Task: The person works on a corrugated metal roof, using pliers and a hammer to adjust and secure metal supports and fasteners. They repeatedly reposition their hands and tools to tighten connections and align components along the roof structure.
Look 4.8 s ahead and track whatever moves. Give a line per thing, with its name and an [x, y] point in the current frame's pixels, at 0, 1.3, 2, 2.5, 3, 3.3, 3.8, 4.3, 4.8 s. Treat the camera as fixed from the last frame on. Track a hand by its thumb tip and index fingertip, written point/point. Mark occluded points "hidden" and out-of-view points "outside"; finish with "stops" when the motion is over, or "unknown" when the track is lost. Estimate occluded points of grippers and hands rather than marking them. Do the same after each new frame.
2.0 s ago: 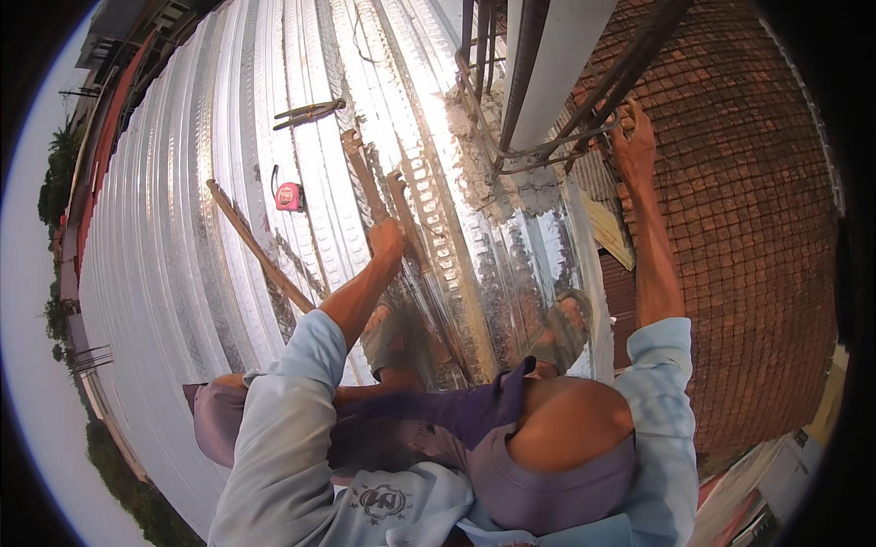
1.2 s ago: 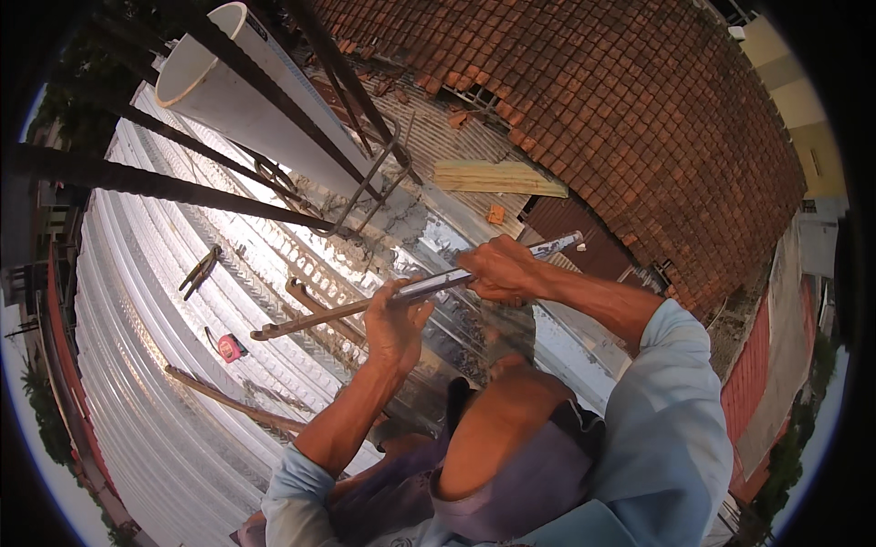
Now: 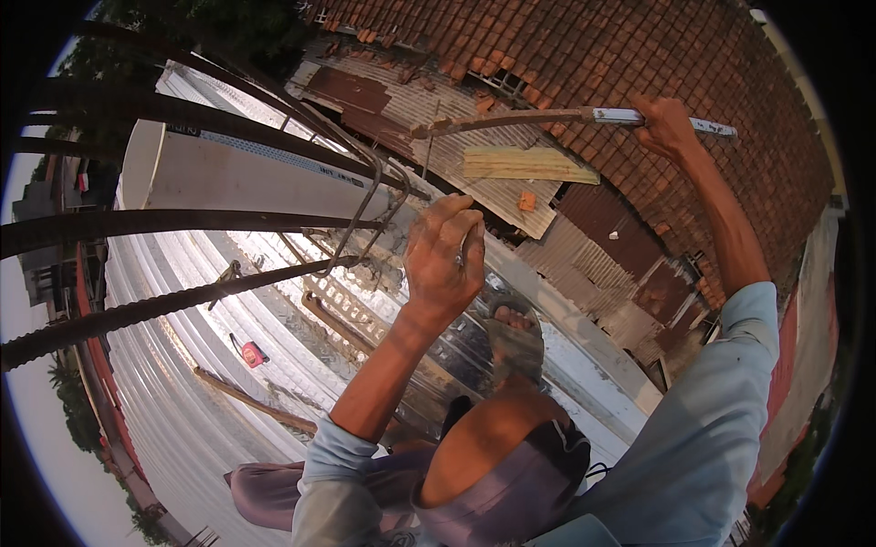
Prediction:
rebar bender with silver pipe handle: [591, 116] [470, 57] [492, 79] [497, 95] [508, 104] [510, 108] [502, 105] [498, 103] [562, 144]
thin tie wire pieces: [461, 252] [234, 245] [235, 245] [232, 250] [325, 253] [369, 256] [424, 259] [320, 238] [254, 248]
left hand: [477, 227]/[478, 215] [275, 232]/[280, 213] [280, 230]/[282, 204] [279, 229]/[290, 206] [283, 214]/[294, 197] [286, 212]/[294, 203] [430, 257]/[420, 246] [341, 266]/[324, 245] [256, 288]/[251, 263]
right hand: [640, 122]/[641, 113] [502, 41]/[497, 32] [528, 67]/[526, 58] [538, 83]/[534, 76] [552, 100]/[549, 97] [553, 106]/[549, 100] [535, 104]/[542, 97] [533, 105]/[539, 89] [608, 159]/[608, 149]

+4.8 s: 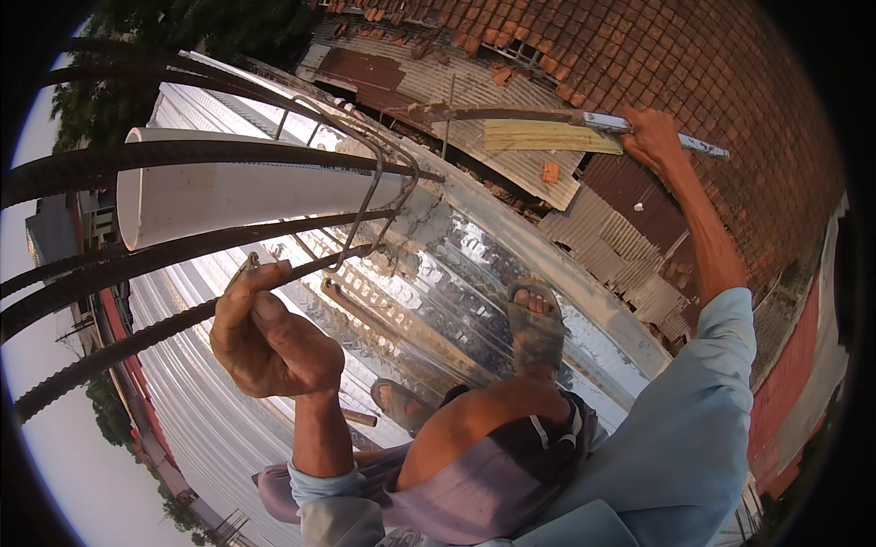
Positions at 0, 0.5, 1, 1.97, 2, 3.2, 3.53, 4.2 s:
rebar bender with silver pipe handle: [582, 119] [503, 317] [394, 304] [396, 319] [394, 320] [422, 338] stops
long-handled pincer pliers: [243, 274] [243, 274] [243, 274] [242, 273] [244, 273] [442, 280] [476, 55] [363, 95]
rectangular steel rebar stirrup: [368, 194] [368, 194] [368, 194] [368, 194] [368, 194] [368, 194] [368, 194] [370, 173]
thin tie wire pieces: [250, 264] [322, 259] hidden hidden hidden hidden [416, 206] hidden
left hand: [257, 302]/[249, 279] [291, 293]/[279, 269] [208, 327]/[204, 321] [264, 260]/[246, 242] [265, 259]/[246, 241] [368, 277]/[388, 264] [411, 218]/[402, 186] [413, 155]/[377, 145]
right hand: [631, 135]/[631, 124] [535, 318]/[541, 307] [415, 322]/[423, 318] [412, 343]/[416, 336] [413, 343]/[418, 336] [436, 320]/[440, 282] [469, 131]/[483, 124] [386, 116]/[365, 103]

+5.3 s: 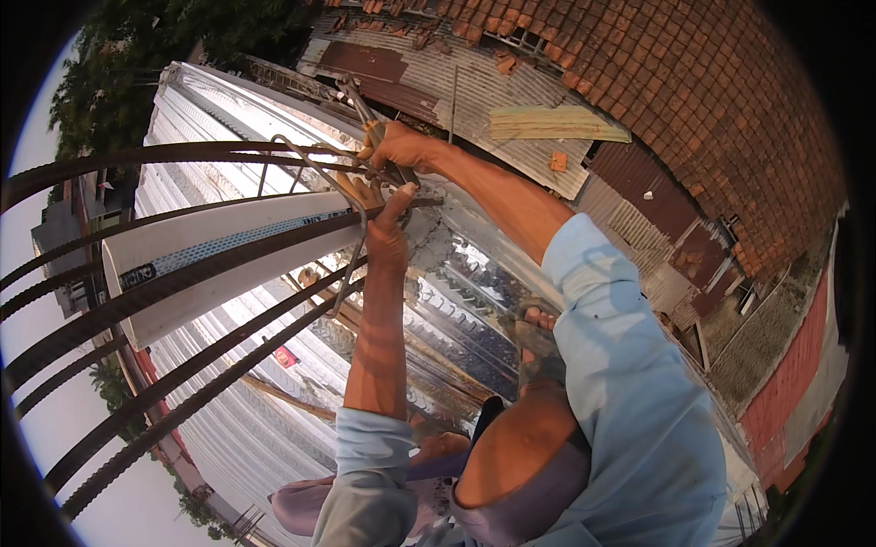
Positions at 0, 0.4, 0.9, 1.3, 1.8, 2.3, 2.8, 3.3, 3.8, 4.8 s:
long-handled pincer pliers: [372, 130] [365, 137] [359, 132] [341, 112] [316, 128] [505, 153] [436, 358] [456, 353] stops
thin tie wire pieces: hidden hidden hidden hidden hidden hidden hidden [372, 134] [341, 156] [354, 148]
right hand: [370, 167]/[364, 152] [371, 167]/[358, 157] [386, 162]/[378, 155] [361, 138]/[348, 122] [349, 152]/[346, 140] [493, 188]/[510, 174] [455, 360]/[453, 351] [390, 142]/[387, 131] [347, 165]/[346, 161] [365, 154]/[354, 150]

